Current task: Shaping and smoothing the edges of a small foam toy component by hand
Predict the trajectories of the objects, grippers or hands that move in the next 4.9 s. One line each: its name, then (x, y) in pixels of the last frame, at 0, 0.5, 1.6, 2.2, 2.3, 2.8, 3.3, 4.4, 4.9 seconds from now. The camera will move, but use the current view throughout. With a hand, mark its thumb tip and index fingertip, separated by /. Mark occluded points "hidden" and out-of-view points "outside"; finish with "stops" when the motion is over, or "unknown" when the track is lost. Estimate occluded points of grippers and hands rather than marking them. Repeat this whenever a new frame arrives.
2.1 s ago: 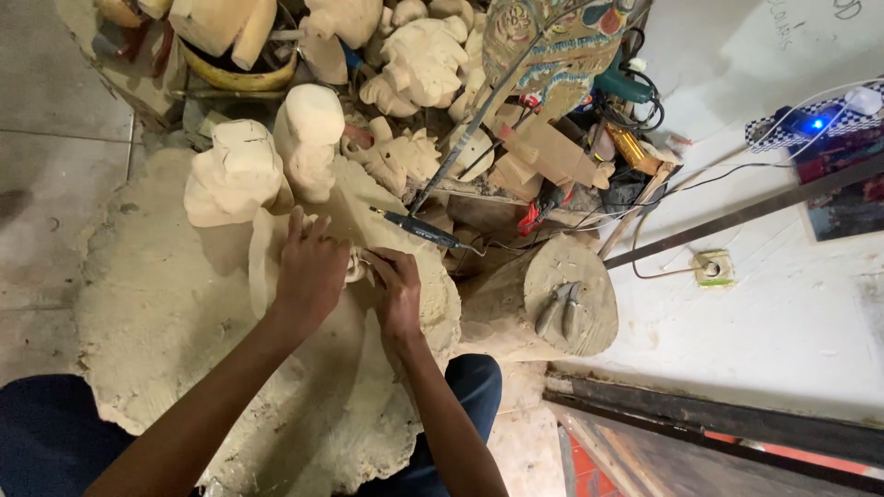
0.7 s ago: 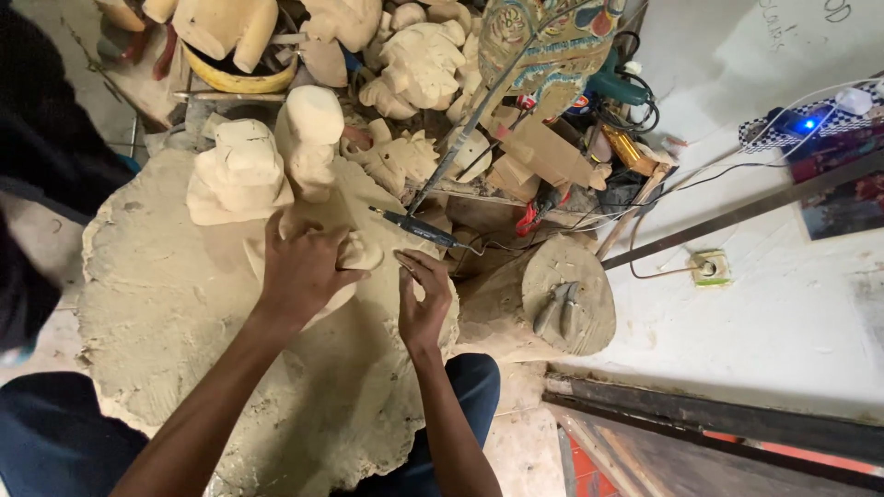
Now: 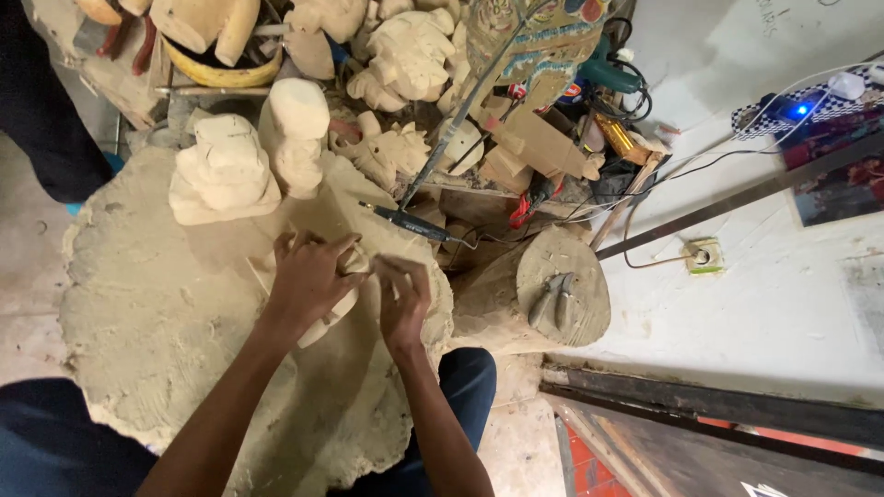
small folded piece of sandpaper: (387, 280) (383, 277) (385, 278) (386, 281) (380, 280) (384, 268) (382, 265) (385, 276) (372, 266)

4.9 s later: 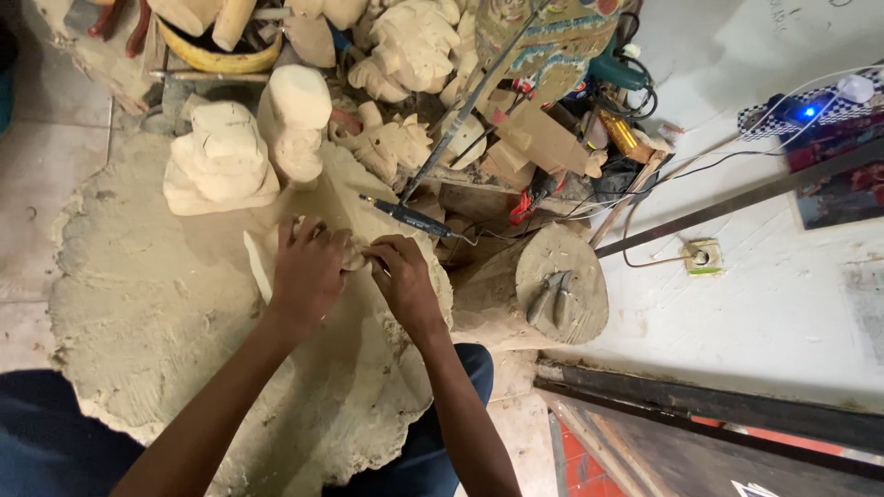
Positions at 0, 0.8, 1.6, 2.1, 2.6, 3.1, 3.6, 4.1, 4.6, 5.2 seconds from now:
small pale carved figurine: (309, 260) (303, 254) (350, 255) (340, 255) (346, 260) (340, 258) (340, 268) (343, 265) stops
small folded piece of sandpaper: (372, 261) (385, 273) (416, 256) (389, 259) (383, 261) (377, 262) (378, 274) (372, 272) (376, 272) (378, 276)
left hand: (348, 274)/(344, 237) (338, 259)/(327, 233) (368, 271)/(363, 216) (380, 284)/(354, 227) (378, 274)/(353, 229) (373, 268)/(350, 228) (346, 291)/(351, 229) (358, 297)/(351, 227) (361, 286)/(346, 226) (359, 286)/(346, 223)
right hand: (372, 256)/(365, 249) (368, 265)/(380, 270) (399, 236)/(399, 228) (371, 247)/(362, 245) (368, 241)/(355, 234) (378, 262)/(369, 257) (381, 273)/(373, 263) stops

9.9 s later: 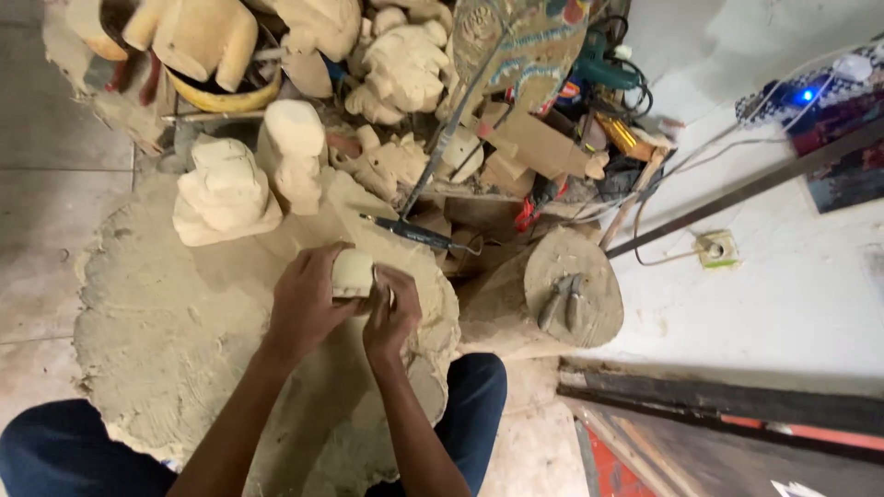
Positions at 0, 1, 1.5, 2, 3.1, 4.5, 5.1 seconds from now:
small pale carved figurine: (349, 277) (350, 275) (347, 274) (351, 256) stops
small folded piece of sandpaper: (384, 290) (387, 286) (382, 290) (377, 264) (371, 262) (380, 272) (367, 276)
left hand: (361, 304)/(344, 246) (362, 303)/(345, 245) (362, 298)/(342, 242) (366, 280)/(340, 229) (372, 282)/(343, 230) (368, 281)/(344, 228) (365, 276)/(343, 226)
right hand: (383, 278)/(374, 271) (385, 269)/(375, 262) (377, 279)/(370, 275) (378, 262)/(372, 258) (369, 260)/(362, 259) (376, 263)/(365, 262) (360, 265)/(355, 267)

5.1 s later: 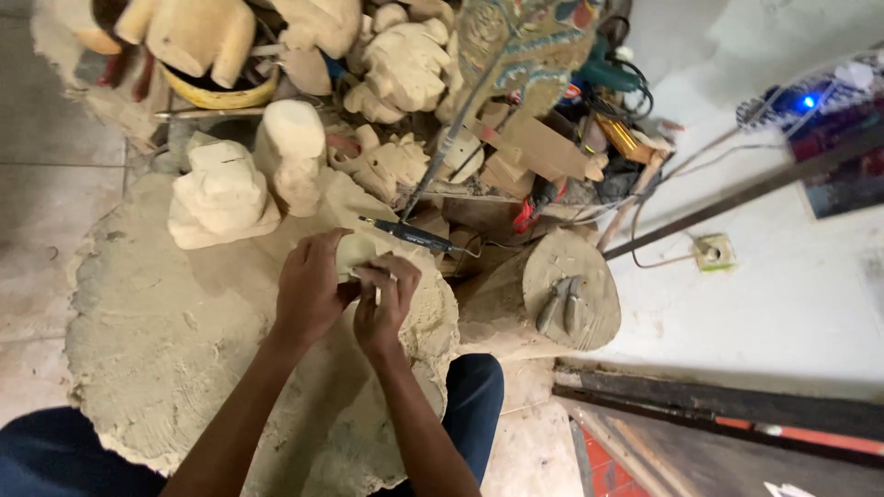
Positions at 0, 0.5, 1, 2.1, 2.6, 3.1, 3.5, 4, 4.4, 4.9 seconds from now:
small pale carved figurine: (351, 257) (348, 259) (352, 262) (341, 276) (335, 273) (327, 266) (327, 261) (323, 273) stops
small folded piece of sandpaper: (369, 282) (376, 262) (378, 263) (382, 284) (373, 285) (369, 294) (378, 278) (362, 295) (359, 300) (352, 299)
left hand: (366, 281)/(345, 230) (364, 280)/(343, 231) (365, 283)/(346, 236) (372, 298)/(362, 244) (356, 303)/(339, 258) (333, 281)/(334, 247) (332, 269)/(315, 240) (315, 295)/(305, 271) (323, 315)/(306, 249) (339, 326)/(301, 240)
right hand: (362, 271)/(358, 272) (358, 249)/(349, 243) (361, 251)/(353, 245) (377, 271)/(367, 269) (368, 272)/(356, 266) (356, 279)/(342, 274) (378, 266)/(363, 259) (349, 294)/(342, 290) stops

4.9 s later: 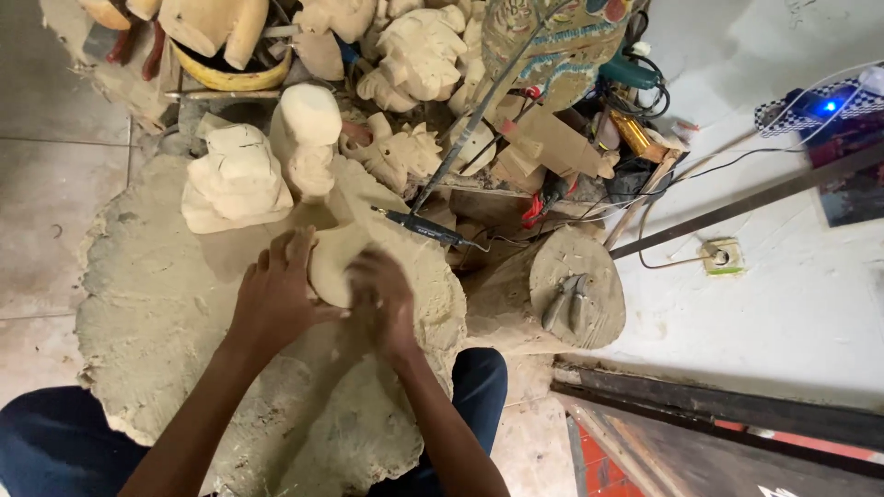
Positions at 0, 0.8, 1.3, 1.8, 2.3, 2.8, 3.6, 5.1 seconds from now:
small pale carved figurine: (333, 266) (350, 268) (347, 272) (357, 275) (354, 280) (358, 268) (357, 266) (362, 277)
small folded piece of sandpaper: (360, 287) (384, 273) (389, 271) (405, 262) (401, 261) (402, 258) (436, 255) (395, 258)
left hand: (347, 314)/(310, 227) (368, 309)/(361, 219) (367, 311)/(353, 223) (376, 315)/(342, 233) (371, 311)/(335, 238) (375, 296)/(329, 221) (365, 299)/(328, 218) (391, 304)/(364, 214)
right hand: (359, 281)/(349, 275) (384, 278)/(384, 262) (380, 262)/(376, 258) (408, 255)/(399, 248) (388, 257)/(378, 258) (404, 250)/(394, 244) (430, 239)/(426, 229) (399, 257)/(388, 252)

